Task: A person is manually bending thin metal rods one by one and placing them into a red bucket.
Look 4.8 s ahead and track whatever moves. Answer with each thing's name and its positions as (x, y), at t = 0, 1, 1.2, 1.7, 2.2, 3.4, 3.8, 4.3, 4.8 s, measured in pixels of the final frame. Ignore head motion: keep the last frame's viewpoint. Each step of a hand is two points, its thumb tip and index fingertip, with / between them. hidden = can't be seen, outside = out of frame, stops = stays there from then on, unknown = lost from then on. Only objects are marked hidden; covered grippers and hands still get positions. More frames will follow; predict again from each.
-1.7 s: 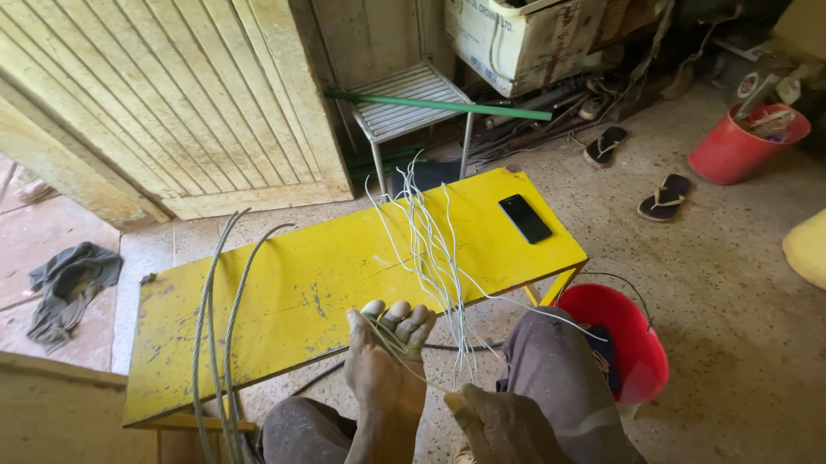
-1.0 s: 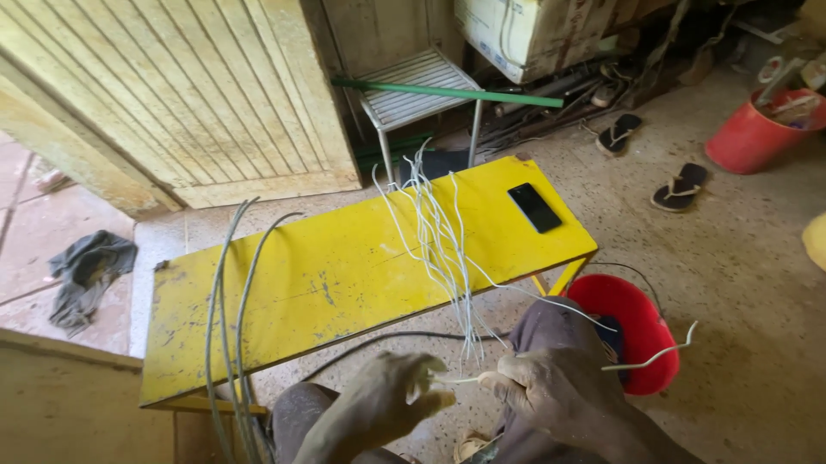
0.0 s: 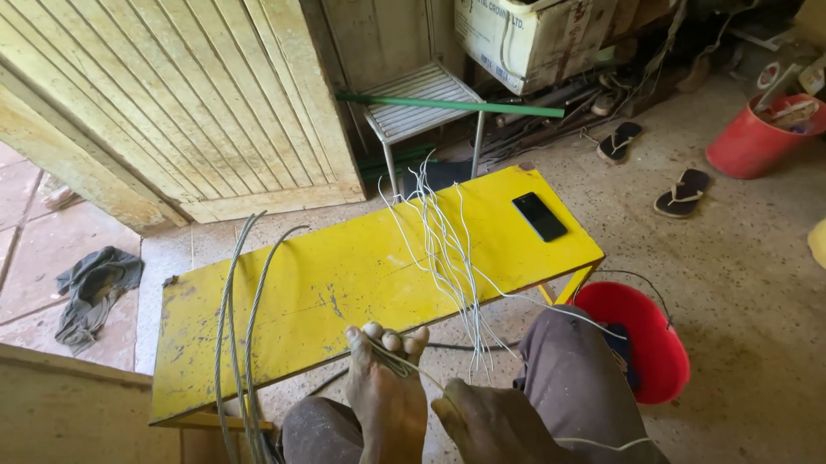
thin metal rod: (410, 365) (424, 363) (410, 337) (376, 362) (400, 392) (391, 356) (415, 379) (391, 343) (399, 355)
left hand: (346, 333)/(372, 329) (401, 381)/(396, 389) (373, 347)/(384, 368) (327, 316)/(357, 321) (418, 409)/(418, 358) (355, 329)/(376, 326) (418, 389)/(410, 402) (355, 339)/(382, 373) (362, 320)/(383, 321)
right hand: (436, 408)/(453, 415) (481, 362)/(480, 362) (469, 337)/(486, 353) (410, 386)/(430, 401) (433, 386)/(464, 394) (427, 377)/(439, 401) (439, 375)/(451, 375) (465, 343)/(486, 374) (422, 390)/(445, 441)

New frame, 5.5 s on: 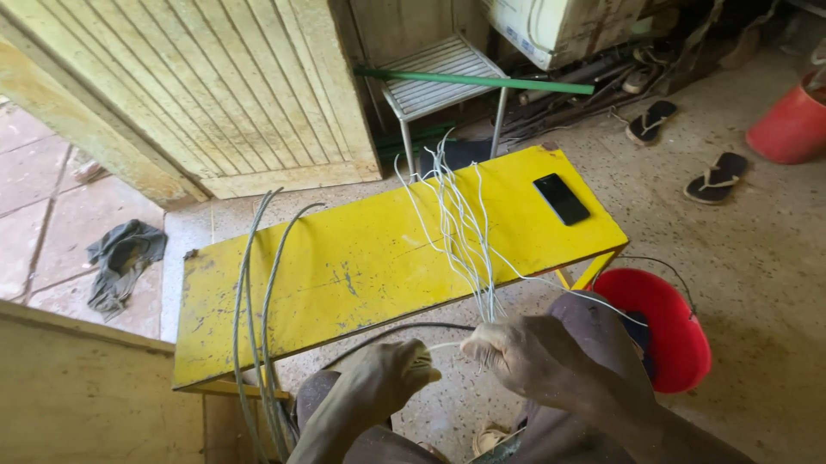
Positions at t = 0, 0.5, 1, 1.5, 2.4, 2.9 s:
thin metal rod: (425, 353) (440, 341) (429, 349) (457, 383) (446, 359) (437, 374)
left hand: (438, 375)/(419, 376) (417, 329)/(443, 341) (403, 329)/(445, 333) (470, 403)/(472, 413) (435, 346)/(457, 345) (407, 349)/(453, 368)
right hand: (476, 349)/(460, 344) (474, 360)/(479, 403) (455, 359)/(473, 402) (474, 369)/(507, 371) (481, 338)/(488, 364) (458, 367)/(460, 386)

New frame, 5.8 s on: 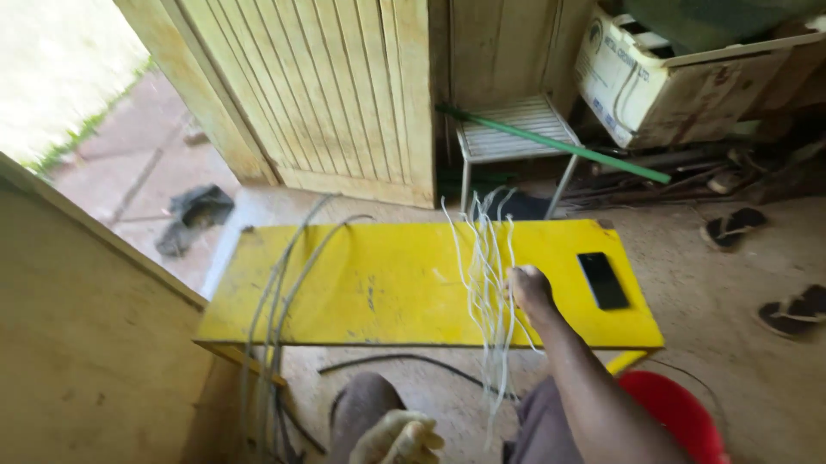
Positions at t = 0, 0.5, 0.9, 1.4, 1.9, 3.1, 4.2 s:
thin metal rod: (515, 281) (563, 276) (606, 360) outside (554, 448) (526, 452) outside
left hand: (416, 425)/(434, 430) (432, 435)/(443, 415) (438, 449)/(462, 457) (422, 445)/(436, 439) (418, 412)/(424, 398) (401, 405)/(436, 389) outside/(436, 452)
right hand: (514, 270)/(507, 284) (556, 275)/(553, 276) (643, 339)/(627, 342) (606, 462)/outside (565, 454)/(557, 434) (537, 460)/(522, 432) outside

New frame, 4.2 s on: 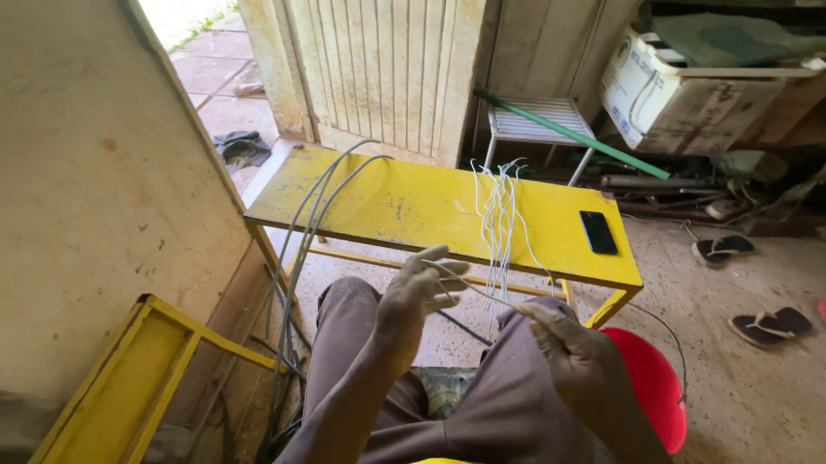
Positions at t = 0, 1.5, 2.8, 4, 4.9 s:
thin metal rod: (516, 309) (479, 302) (416, 348) (432, 317) (443, 348)
left hand: (435, 276)/(452, 253) (429, 316)/(439, 325) (334, 289)/(390, 322) (366, 308)/(383, 336) (414, 392)/(429, 348)
right hand: (536, 331)/(524, 306) (491, 302)/(496, 299) (418, 361)/(405, 365) (455, 327)/(453, 312) (445, 350)/(457, 348)

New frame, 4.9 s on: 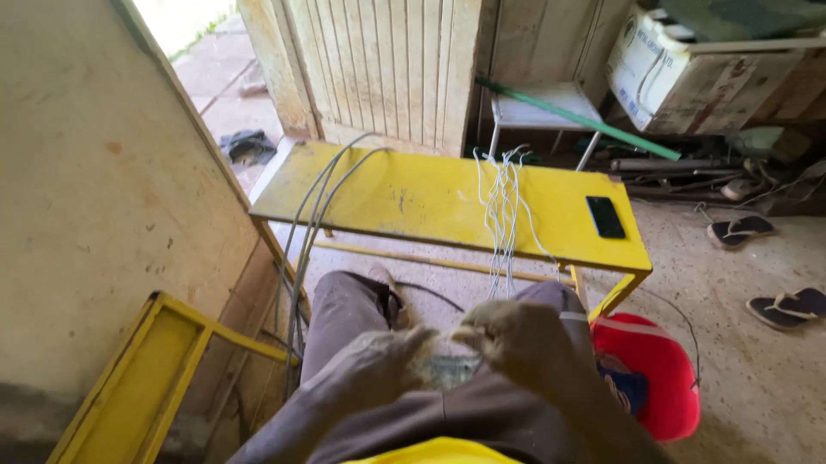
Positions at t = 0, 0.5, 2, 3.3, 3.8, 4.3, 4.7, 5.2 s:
thin metal rod: (449, 335) (460, 315) (441, 323) (421, 288) (447, 302) (448, 332) (462, 290) (420, 274)
left hand: (422, 380)/(436, 335) (435, 333)/(423, 340) (371, 240)/(404, 243) (383, 245)/(422, 253) (417, 275)/(411, 242) (419, 333)/(415, 335) (416, 305)/(421, 318) (368, 217)/(403, 224)
right hand: (452, 338)/(463, 335) (477, 310)/(484, 310) (466, 358)/(483, 379) (451, 342)/(446, 332) (479, 339)/(486, 339) (470, 345)/(473, 332) (543, 287)/(572, 318) (441, 314)/(455, 330)

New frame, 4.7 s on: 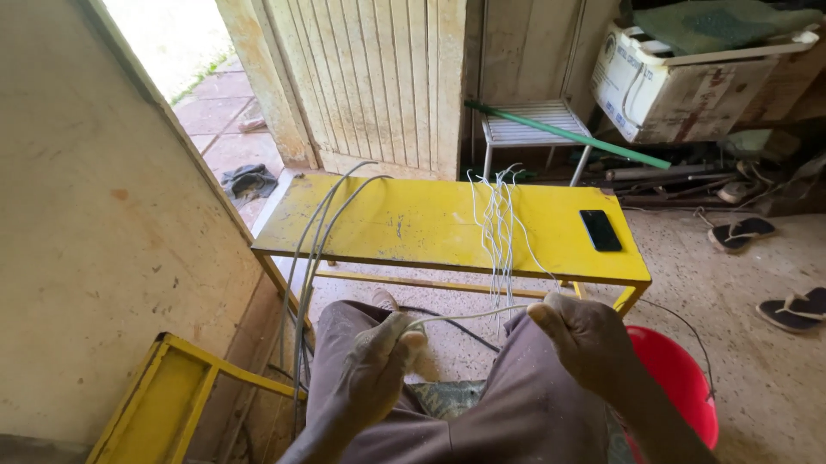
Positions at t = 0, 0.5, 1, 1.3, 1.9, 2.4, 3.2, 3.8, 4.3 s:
thin metal rod: (458, 317) (416, 305) (402, 312) (428, 340) (418, 291) (408, 326) (421, 310) (413, 337) (430, 354)
left hand: (414, 336)/(419, 348) (361, 253)/(394, 258) (395, 308)/(396, 273) (411, 369)/(421, 353) (386, 299)/(397, 316) (369, 289)/(398, 295) (402, 323)/(405, 336) (368, 281)/(392, 288) (437, 381)/(443, 332)
right hand: (537, 310)/(569, 339) (439, 343)/(454, 358) (441, 333)/(470, 362) (452, 339)/(492, 350) (474, 322)/(480, 326) (438, 354)/(447, 365) (496, 299)/(529, 318) (422, 364)/(446, 406) (457, 357)/(492, 371)

